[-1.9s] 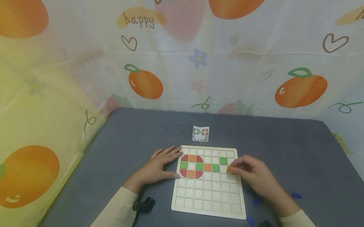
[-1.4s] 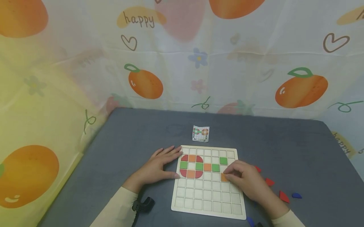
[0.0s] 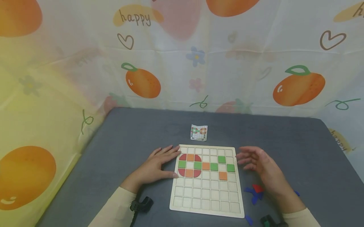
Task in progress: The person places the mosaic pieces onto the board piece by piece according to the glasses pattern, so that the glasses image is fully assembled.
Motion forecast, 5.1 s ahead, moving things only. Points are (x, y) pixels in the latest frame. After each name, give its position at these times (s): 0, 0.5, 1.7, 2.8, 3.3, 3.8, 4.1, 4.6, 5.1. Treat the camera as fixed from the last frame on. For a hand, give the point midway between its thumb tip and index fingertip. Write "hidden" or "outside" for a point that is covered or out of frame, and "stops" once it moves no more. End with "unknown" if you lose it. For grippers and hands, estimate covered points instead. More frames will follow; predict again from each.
red quarter-circle tile: (255, 168) (255, 168) (252, 166) (248, 159) (229, 161) (216, 158) stops
right hand: (244, 149) (253, 147) (246, 165) (239, 160) (226, 158) (213, 156) (212, 156) (211, 156) (215, 147)

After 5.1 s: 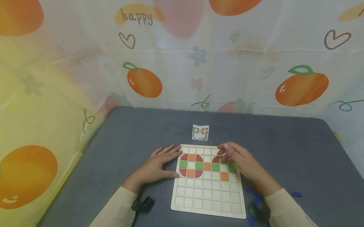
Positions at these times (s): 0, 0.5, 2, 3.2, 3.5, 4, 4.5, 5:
red quarter-circle tile: hidden hidden (269, 181) (268, 175) (271, 172) (269, 167) (258, 159) (244, 150)
right hand: (217, 147) (239, 147) (260, 175) (263, 176) (261, 173) (258, 168) (250, 157) (239, 149)

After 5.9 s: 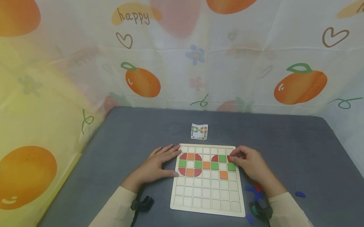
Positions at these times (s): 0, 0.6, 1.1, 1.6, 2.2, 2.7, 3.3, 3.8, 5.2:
red quarter-circle tile: (258, 187) (258, 187) (258, 187) (258, 187) (258, 187) (258, 188) (258, 187) (258, 184) (250, 174)
right hand: (226, 157) (227, 153) (233, 146) (249, 144) (255, 158) (249, 175) (250, 179) (248, 180) (244, 174)

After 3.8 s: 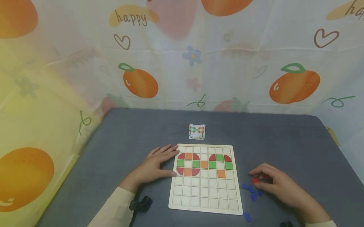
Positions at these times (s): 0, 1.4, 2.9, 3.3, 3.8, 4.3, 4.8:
red quarter-circle tile: (255, 182) (247, 172) (211, 173) stops
right hand: (245, 179) (241, 172) (208, 172) (209, 171) (207, 168) (223, 151) (244, 154)

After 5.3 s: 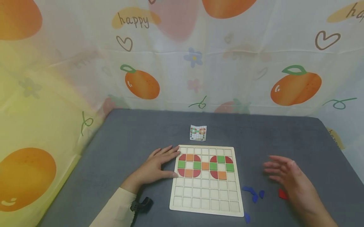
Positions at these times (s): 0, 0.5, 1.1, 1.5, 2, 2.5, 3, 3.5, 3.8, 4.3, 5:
red quarter-circle tile: (283, 195) (283, 195) (280, 187) (282, 182) (270, 177) (254, 175) (235, 173) (230, 175) stops
right hand: (273, 158) (276, 172) (271, 185) (271, 179) (262, 177) (250, 172) (232, 170) (226, 172) (227, 169) (236, 161) (245, 173)

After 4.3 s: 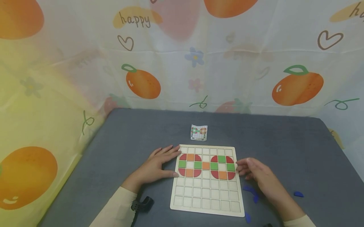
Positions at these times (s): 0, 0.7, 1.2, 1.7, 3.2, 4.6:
blue half-circle tile: (247, 188) (247, 188) (247, 188) (245, 187) (214, 182) (182, 184)
right hand: (237, 161) (246, 174) (242, 185) (239, 187) (207, 183) (177, 185)

